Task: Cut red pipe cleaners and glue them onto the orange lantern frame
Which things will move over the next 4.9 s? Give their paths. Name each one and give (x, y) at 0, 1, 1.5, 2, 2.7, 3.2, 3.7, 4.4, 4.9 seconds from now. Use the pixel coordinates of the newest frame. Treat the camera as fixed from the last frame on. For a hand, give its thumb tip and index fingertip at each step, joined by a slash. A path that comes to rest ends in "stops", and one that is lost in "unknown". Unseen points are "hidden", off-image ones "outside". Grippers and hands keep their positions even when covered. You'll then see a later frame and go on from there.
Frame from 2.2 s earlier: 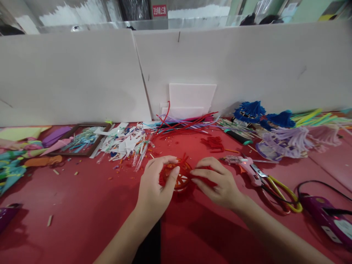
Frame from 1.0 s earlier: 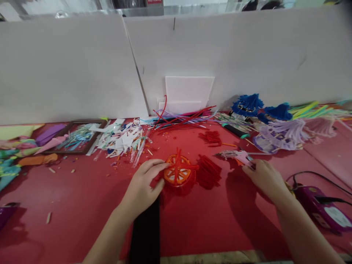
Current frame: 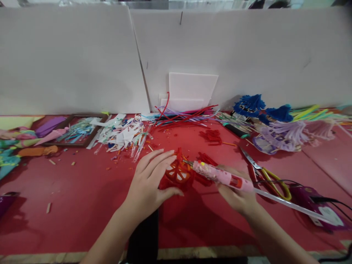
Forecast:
pink hot glue gun: (223, 176) (218, 172) (216, 174) (217, 175) (225, 177) (228, 181) (237, 170) (246, 159) (246, 159)
left hand: (183, 192)/(175, 159) (179, 185)/(177, 160) (179, 187)/(175, 162) (180, 187)/(175, 162) (179, 186)/(174, 162) (178, 184)/(174, 163) (173, 180)/(173, 170) (178, 187)/(171, 167) (174, 182)/(176, 171)
right hand: (218, 180)/(219, 187) (217, 176)/(223, 185) (218, 179)/(226, 187) (221, 181)/(227, 188) (226, 183)/(235, 191) (230, 187)/(237, 192) unknown

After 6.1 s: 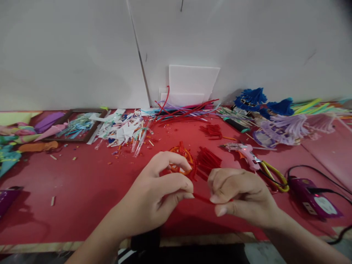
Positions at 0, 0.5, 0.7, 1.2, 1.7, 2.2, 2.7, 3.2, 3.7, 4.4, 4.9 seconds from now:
short red pipe cleaner piece: (202, 198) (203, 186) (199, 163) (192, 159) (189, 159) (187, 160) (187, 160) (187, 159) hidden hidden hidden
left hand: (182, 187)/(190, 196) (183, 178)/(188, 177) (171, 159)/(168, 141) (179, 158)/(172, 141) (178, 158)/(173, 141) (175, 160)/(183, 147) (174, 158)/(181, 148) (174, 156)/(182, 149) (179, 157)/(182, 150) stops
right hand: (215, 216)/(216, 210) (218, 194)/(218, 193) (210, 170)/(209, 171) (204, 165)/(201, 167) (202, 166)/(197, 169) (201, 166)/(196, 171) (202, 167)/(195, 170) (199, 174)/(193, 167) (187, 157)/(187, 158) (185, 156)/(188, 158) (196, 172)/(194, 164)

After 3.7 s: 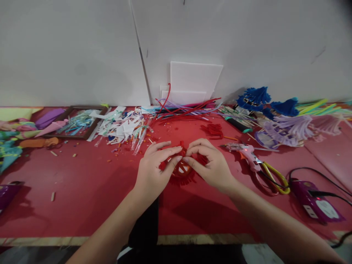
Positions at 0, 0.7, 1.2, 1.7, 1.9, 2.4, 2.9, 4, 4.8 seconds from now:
right hand: (186, 157)/(187, 158) (185, 155)/(187, 157) (195, 172)/(193, 164) (196, 177)/(192, 169) (200, 170)/(194, 168) (200, 168)/(192, 169) (203, 169)/(190, 171) (202, 169)/(191, 172) (193, 158)/(189, 157)

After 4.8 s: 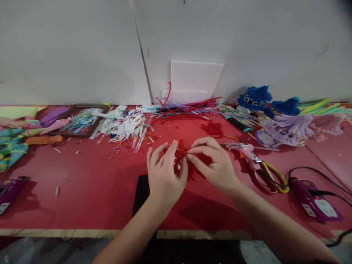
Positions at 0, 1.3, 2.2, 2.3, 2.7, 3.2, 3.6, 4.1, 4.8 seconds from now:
pink hot glue gun: (247, 151) (247, 151) (247, 151) (247, 151) (243, 148) (246, 146) (216, 160) (209, 167) (208, 164)
left hand: (182, 159)/(177, 143) (180, 165)/(179, 144) (155, 146)/(161, 142) (153, 144)/(160, 140) (167, 166)/(177, 145) (177, 167)/(170, 147) (175, 155)/(173, 143) (173, 155)/(174, 142) (171, 154)/(173, 143)
right hand: (191, 155)/(188, 154) (187, 154)/(184, 156) (245, 145)/(246, 148) (251, 146)/(250, 149) (244, 155)/(252, 158) (234, 153)/(235, 152) (211, 164)/(209, 165) (209, 168)/(205, 163) (210, 165)/(206, 164)

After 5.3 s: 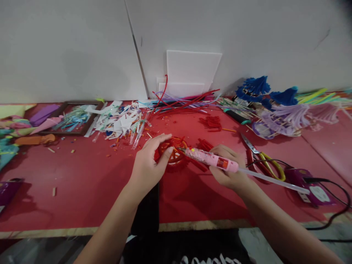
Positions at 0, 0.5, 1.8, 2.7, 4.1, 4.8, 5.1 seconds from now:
pink hot glue gun: (212, 159) (217, 162) (237, 140) (237, 144) stops
short red pipe cleaner piece: hidden hidden hidden (196, 172) (199, 205) (196, 158) (185, 151)
left hand: (170, 148)/(171, 137) (171, 148)/(172, 136) (166, 148)/(167, 138) (191, 175)/(197, 174) (186, 193)/(189, 205) (166, 160)/(166, 138) (172, 154)/(166, 133)
right hand: (213, 162)/(211, 164) (218, 163)/(216, 166) (238, 147)/(243, 149) (201, 174)/(198, 178) (214, 216)/(210, 217) (209, 168)/(206, 169) (197, 157)/(191, 162)

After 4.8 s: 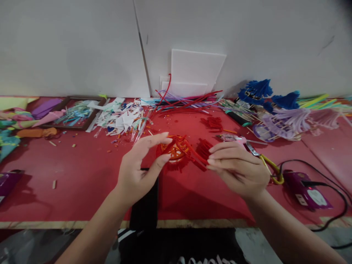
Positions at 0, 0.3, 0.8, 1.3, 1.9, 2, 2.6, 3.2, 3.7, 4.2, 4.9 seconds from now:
short red pipe cleaner piece: (197, 155) (186, 148) (182, 146) (180, 147) (182, 147) (181, 147) hidden hidden hidden hidden hidden
left hand: (167, 157)/(168, 135) (174, 151)/(168, 130) (174, 144)/(173, 130) (171, 143)/(175, 132) (174, 147)/(174, 132) (173, 147)/(174, 132) (172, 145)/(173, 132) (174, 146)/(178, 136) (175, 142)/(176, 132) (175, 142)/(177, 133) (178, 143)/(178, 133)
right hand: (210, 166)/(207, 167) (198, 156)/(192, 159) (195, 157)/(188, 159) (193, 157)/(188, 159) (196, 148)/(194, 143) (192, 143)/(189, 143) (182, 142)/(182, 144) (184, 140)/(188, 140) (180, 142)/(184, 142) (181, 144)/(185, 144) (186, 163)/(189, 154)

